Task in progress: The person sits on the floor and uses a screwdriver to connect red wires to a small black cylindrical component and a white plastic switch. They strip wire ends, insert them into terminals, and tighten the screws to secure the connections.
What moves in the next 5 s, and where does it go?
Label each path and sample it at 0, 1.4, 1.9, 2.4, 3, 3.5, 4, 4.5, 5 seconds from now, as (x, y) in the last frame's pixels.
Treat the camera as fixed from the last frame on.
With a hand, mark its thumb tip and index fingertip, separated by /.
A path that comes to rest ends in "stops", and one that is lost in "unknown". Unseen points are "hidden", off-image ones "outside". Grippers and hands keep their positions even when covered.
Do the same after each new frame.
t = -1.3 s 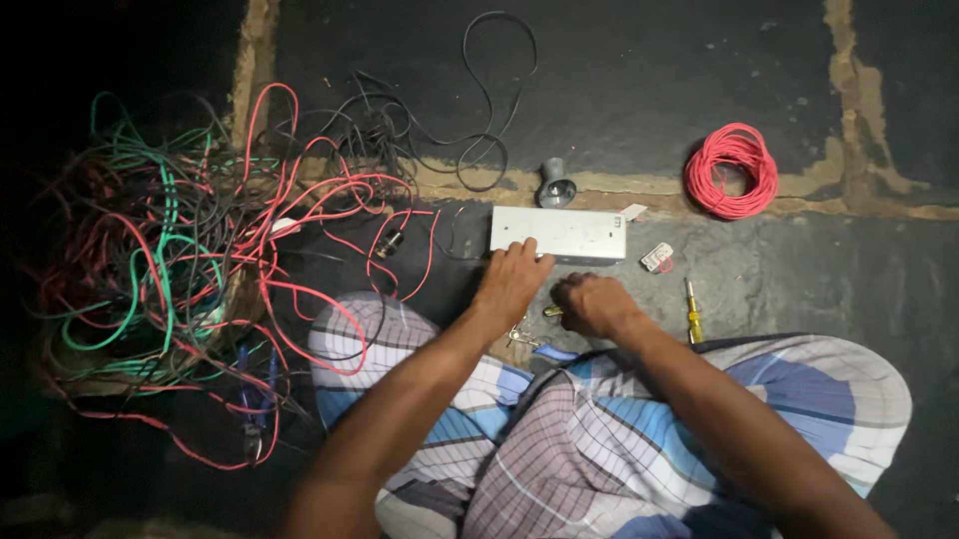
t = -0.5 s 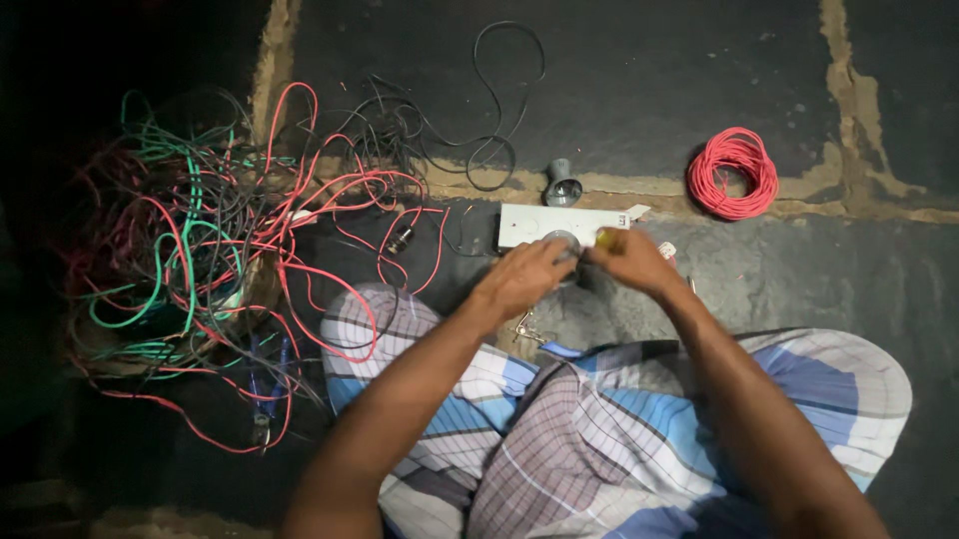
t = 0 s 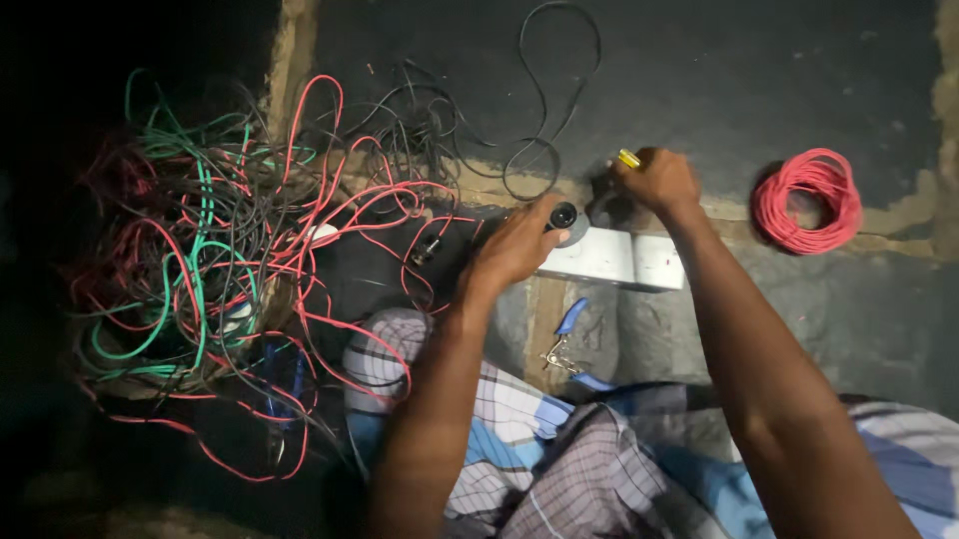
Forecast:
yellow-handled screwdriver: (628, 160) (626, 248) (618, 249) (619, 250) (617, 251) (625, 247) (794, 182) (794, 203) (756, 232)
grey and black bulb holder: (565, 222) (566, 239) (569, 238) (569, 237) (564, 242) (563, 242) (561, 244) (550, 244) (543, 243)
grey and black bulb holder: (607, 195) (607, 240) (607, 240) (608, 240) (604, 239) (605, 237) (582, 237) stops
left hand: (560, 239)/(555, 204) (555, 266)/(562, 208) (556, 256)/(566, 206) (555, 258)/(562, 200) (558, 257)/(565, 205) (554, 256)/(563, 199) (549, 262)/(558, 209) (540, 255)/(546, 209) (527, 251)/(538, 196)
right hand: (614, 165)/(634, 166) (596, 261)/(636, 239) (587, 268)/(629, 240) (593, 273)/(618, 231) (588, 272)/(614, 235) (595, 259)/(629, 222) (805, 158)/(784, 171) (774, 213)/(784, 209) (707, 246)/(693, 234)

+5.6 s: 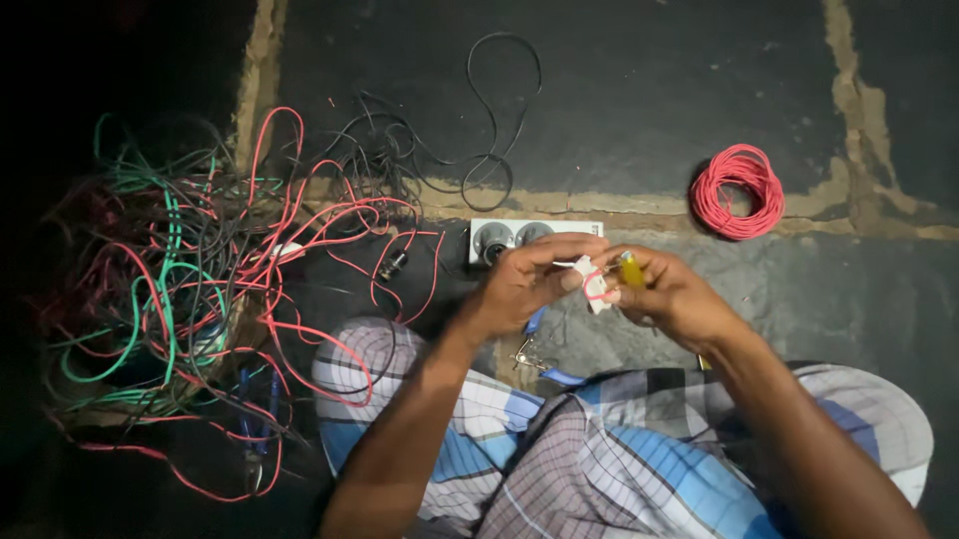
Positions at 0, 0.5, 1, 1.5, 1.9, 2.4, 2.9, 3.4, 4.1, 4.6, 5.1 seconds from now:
yellow-handled screwdriver: (631, 269) (670, 246) (655, 266) (636, 273) (640, 280) (637, 281) (632, 269) (629, 265) (626, 244) (612, 257) (762, 194)
white plastic switch: (592, 284) (563, 121) (579, 125) (575, 120) (574, 119) (567, 119) (580, 142) (554, 177) (545, 200) (558, 193) (550, 208)
short red wire piece: (595, 287) (569, 261) (596, 259) (605, 251) (608, 258) (606, 260) (596, 256) (598, 252) hidden hidden hidden
left hand: (575, 277)/(593, 247) (562, 244)/(584, 219) (579, 258)/(590, 223) (587, 257)/(585, 223) (589, 256)/(593, 223) (589, 257)/(588, 225) (582, 253)/(573, 229) (535, 223)/(542, 195) (530, 235)/(545, 216) (539, 240)/(559, 222) (547, 238)/(555, 236)
right hand: (606, 294)/(592, 273) (634, 255)/(635, 248) (617, 274)/(620, 258) (606, 271)/(609, 261) (611, 281)/(612, 268) (625, 287)/(614, 272) (601, 275)/(607, 283) (613, 272)/(605, 256) (634, 257)/(620, 241) (614, 288)/(598, 268) (742, 201)/(748, 198)

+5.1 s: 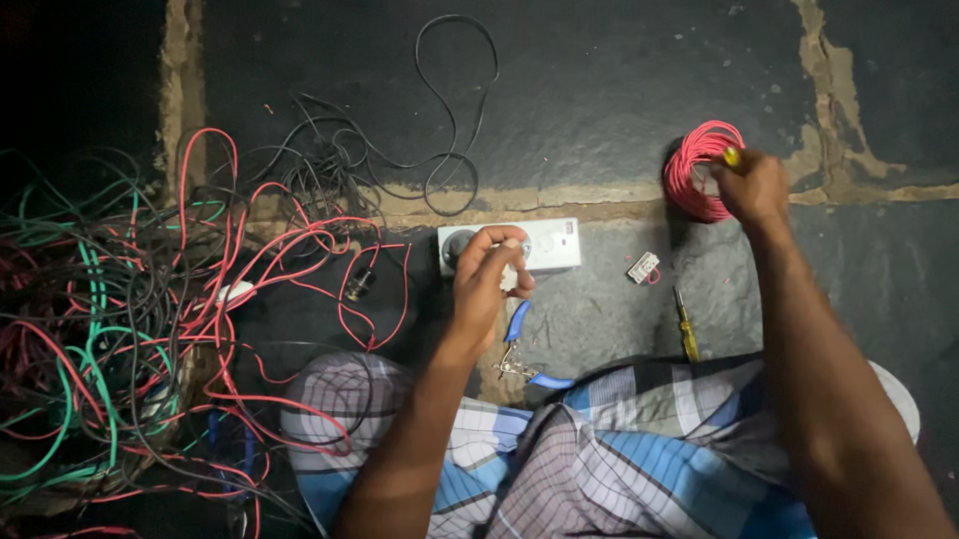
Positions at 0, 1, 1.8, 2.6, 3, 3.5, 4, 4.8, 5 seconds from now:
yellow-handled screwdriver: (731, 157) (634, 195) hidden (607, 281) (615, 239) (638, 226) (605, 224) (606, 255) (593, 261)
white plastic switch: (509, 269) (485, 237) (470, 249) (518, 277) (516, 261) (513, 242) stops
short red wire piece: hidden hidden hidden (561, 288) (566, 257) (547, 245) (562, 229) (549, 233) (555, 232)
coil of red wire: (703, 171) (630, 182) (623, 206) stops
left hand: (511, 244)/(520, 240) (493, 225)/(492, 201) (461, 205)/(474, 209) (560, 281)/(566, 282) (555, 260)/(554, 246) (548, 233)/(549, 228) (542, 232)/(552, 209) (543, 219)/(553, 226) (547, 222)/(554, 227)
right hand: (711, 166)/(717, 162) (617, 223)/(634, 201) (504, 318)/(488, 302) (591, 280)/(575, 260) (584, 257)/(582, 260) (597, 231)/(602, 202) (578, 227)/(584, 230) (571, 262)/(572, 230) (584, 254)/(565, 234)

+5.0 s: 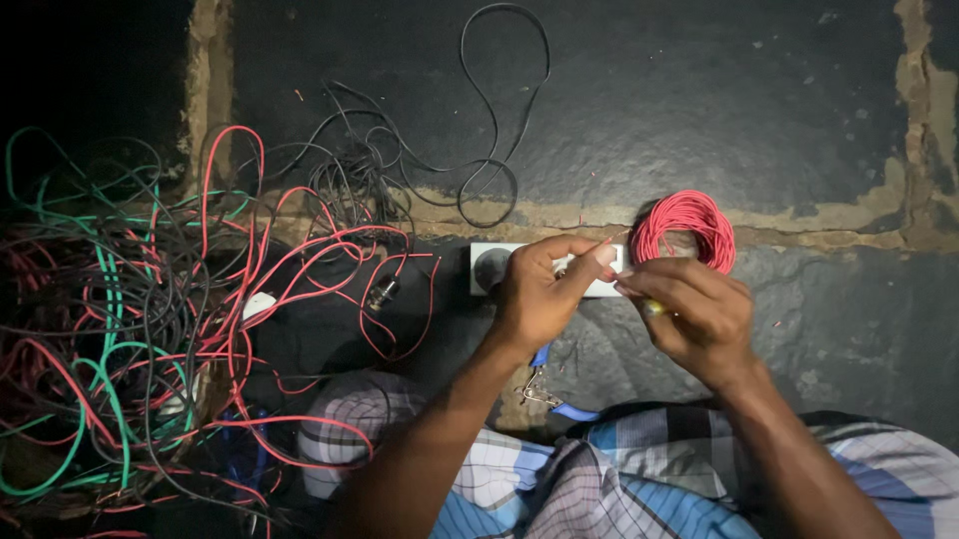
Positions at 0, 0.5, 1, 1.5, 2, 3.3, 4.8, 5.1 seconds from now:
yellow-handled screwdriver: (655, 307) (726, 263) (688, 275) (697, 272) (674, 276) (699, 286) (664, 316) (692, 311)
white plastic switch: (562, 265) (544, 259) (560, 261) (575, 262) (591, 261) (619, 267) stops
short red wire piece: (613, 266) (596, 243) (622, 264) (660, 314) (641, 321) (652, 266) hidden (642, 294)
left hand: (606, 255)/(611, 258) (583, 231)/(585, 224) (605, 249)/(616, 251) (571, 242)/(591, 202) (582, 240)/(605, 222) (632, 287)/(618, 230) (620, 276)/(622, 227) (624, 280)/(625, 231)
right hand: (644, 294)/(627, 274) (690, 261)/(686, 265) (638, 271)/(641, 259) (660, 277)/(664, 258) (638, 278)/(641, 270) (660, 268)/(676, 270) (665, 313)/(645, 286) (672, 299)/(666, 282)

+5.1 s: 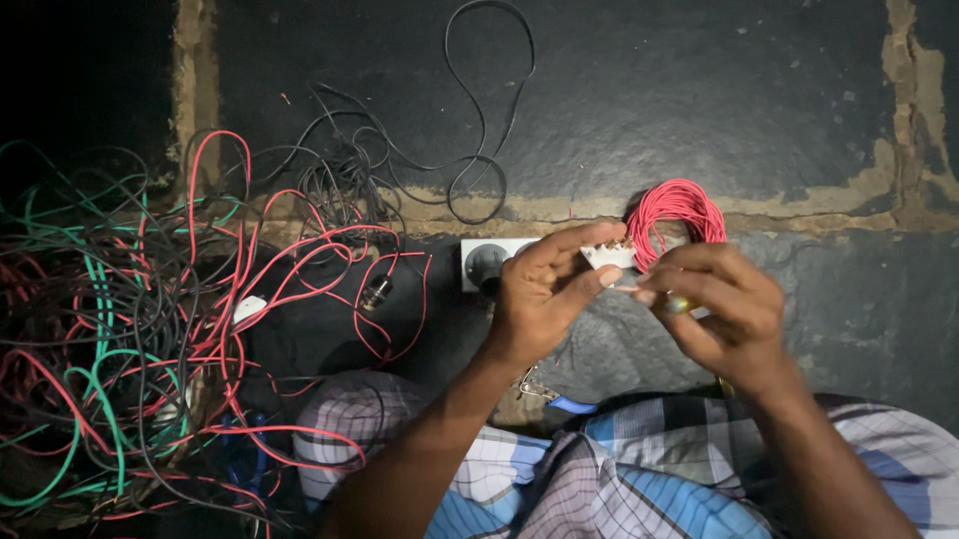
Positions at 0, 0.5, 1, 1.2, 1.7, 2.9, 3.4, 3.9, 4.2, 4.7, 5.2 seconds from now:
yellow-handled screwdriver: (679, 304) (686, 293) (681, 295) (681, 293) (686, 289) (693, 295) (700, 290) (697, 299) (713, 277) (682, 285) (689, 283)
white plastic switch: (608, 258) (613, 261) (614, 264) (614, 264) (619, 270) (613, 249) (617, 252) (615, 267) (625, 281) (619, 275) (632, 300)
short red wire piece: (629, 289) (641, 266) (638, 264) hidden hidden (632, 269) (636, 272) (630, 279) (618, 302) (631, 297) (628, 309)
left hand: (609, 276)/(608, 227) (618, 280)/(619, 233) (623, 282)/(624, 232) (625, 284)/(623, 230) (625, 284)/(627, 232) (623, 291)/(618, 274) (624, 299)/(633, 284) (616, 285)/(607, 256) (610, 285)/(617, 251) (619, 294)/(622, 258) (614, 298)/(608, 284)
right hand: (659, 293)/(652, 276) (642, 274)/(663, 269) (637, 273)/(658, 273) (636, 274)/(658, 270) (639, 278)/(658, 266) (642, 283)/(651, 270) (638, 285)/(647, 273) (640, 290)/(648, 270) (665, 282)/(673, 244) (644, 284)/(642, 262) (651, 292)/(640, 267)

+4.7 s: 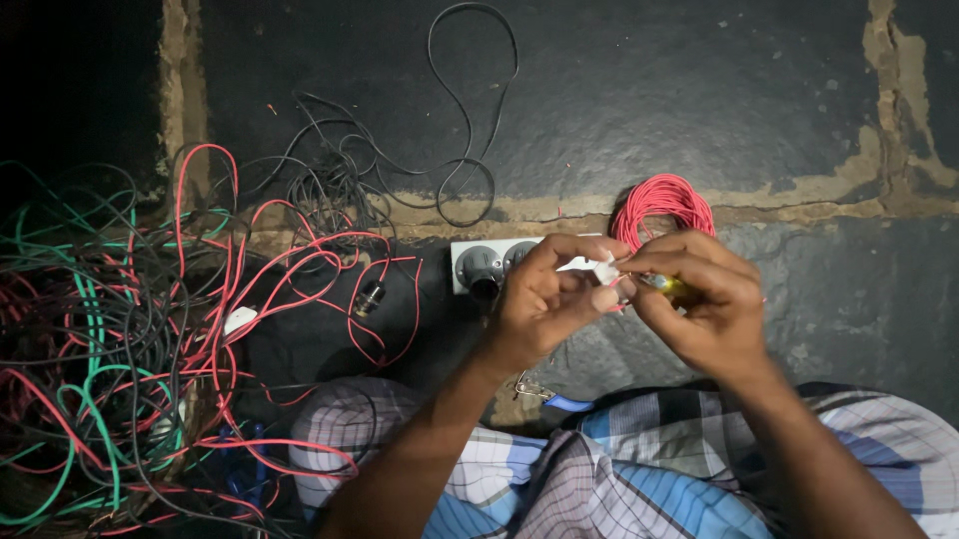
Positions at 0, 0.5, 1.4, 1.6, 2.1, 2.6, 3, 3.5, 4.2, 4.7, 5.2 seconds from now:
yellow-handled screwdriver: (668, 283) (676, 281) (650, 292) (647, 289) (688, 275) (665, 299) (670, 257) (667, 297) (704, 236) (667, 273) (690, 253)
white plastic switch: (605, 275) (620, 300) (602, 264) (602, 264) (606, 264) (610, 265) (595, 244) (597, 252) (586, 237) (594, 242) (607, 249)
short red wire piece: (617, 296) (616, 309) (611, 282) (612, 280) (614, 275) (621, 284) (615, 275) (609, 270) (610, 254) (614, 260) (615, 262)
left hand: (606, 294)/(607, 258) (601, 298)/(595, 284) (611, 306)/(595, 282) (616, 315)/(596, 278) (611, 290)/(603, 271) (611, 299)/(603, 275) (598, 277)/(597, 258) (588, 289)/(590, 270) (580, 269)/(583, 253) (596, 275)/(591, 260) (610, 283)/(603, 267)
right hand: (631, 283)/(628, 261) (639, 291)/(627, 267) (610, 301)/(618, 281) (613, 295)/(617, 279) (648, 274)/(653, 241) (651, 289)/(644, 277) (657, 267)/(651, 277) (646, 280)/(639, 261) (666, 242)/(664, 248) (644, 260)/(642, 247) (648, 260)/(640, 253)

